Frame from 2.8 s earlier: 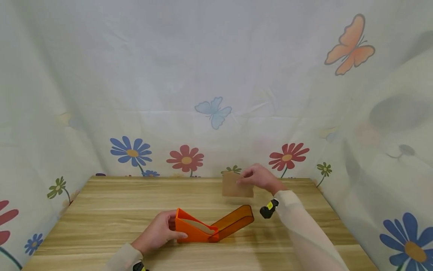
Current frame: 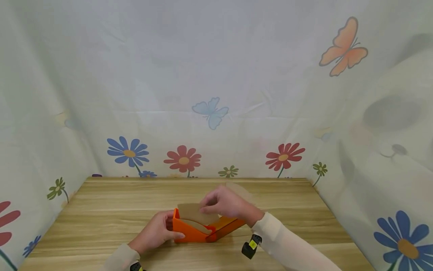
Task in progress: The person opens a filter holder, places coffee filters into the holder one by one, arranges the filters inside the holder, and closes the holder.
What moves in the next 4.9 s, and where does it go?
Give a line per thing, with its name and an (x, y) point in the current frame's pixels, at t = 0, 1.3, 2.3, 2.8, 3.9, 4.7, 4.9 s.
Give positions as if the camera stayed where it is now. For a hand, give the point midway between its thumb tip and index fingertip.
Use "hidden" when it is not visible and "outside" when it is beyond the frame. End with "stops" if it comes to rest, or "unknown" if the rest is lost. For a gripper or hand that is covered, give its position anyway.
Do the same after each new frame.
brown paper coffee filter: (197, 214) (193, 223) (191, 222) hidden hidden hidden hidden
right hand: (203, 210) (202, 223) (202, 229) (200, 225) (234, 180) (240, 188) (239, 190)

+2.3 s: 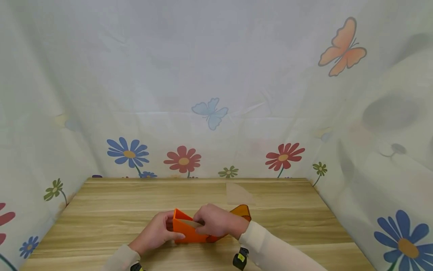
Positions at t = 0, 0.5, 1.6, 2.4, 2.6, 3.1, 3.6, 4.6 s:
right hand: (202, 229) (200, 226) (234, 180) (240, 188) (240, 190) (240, 195) (241, 189) (248, 190)

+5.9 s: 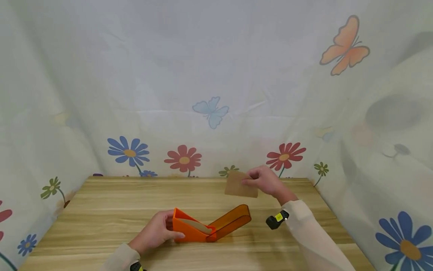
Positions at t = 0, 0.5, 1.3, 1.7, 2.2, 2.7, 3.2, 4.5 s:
brown paper coffee filter: (241, 184) (236, 184) (222, 194) (216, 198) (210, 207) (206, 209) (201, 213) (194, 219)
right hand: (246, 183) (242, 183) (230, 192) (225, 197) (217, 202) (212, 205) (207, 210) (202, 218)

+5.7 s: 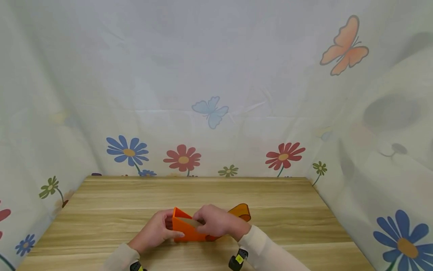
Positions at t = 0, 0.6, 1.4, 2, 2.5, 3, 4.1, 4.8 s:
right hand: (200, 228) (197, 226) (222, 210) (241, 212) (238, 213) (226, 207) (196, 211) (193, 217)

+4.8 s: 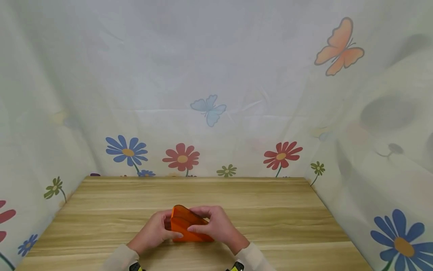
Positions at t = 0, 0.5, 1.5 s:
orange filter holder with hinged lid: (189, 225) (193, 225) (200, 220)
left hand: (190, 221) (193, 221) (200, 217)
right hand: (191, 216) (197, 219) (203, 217)

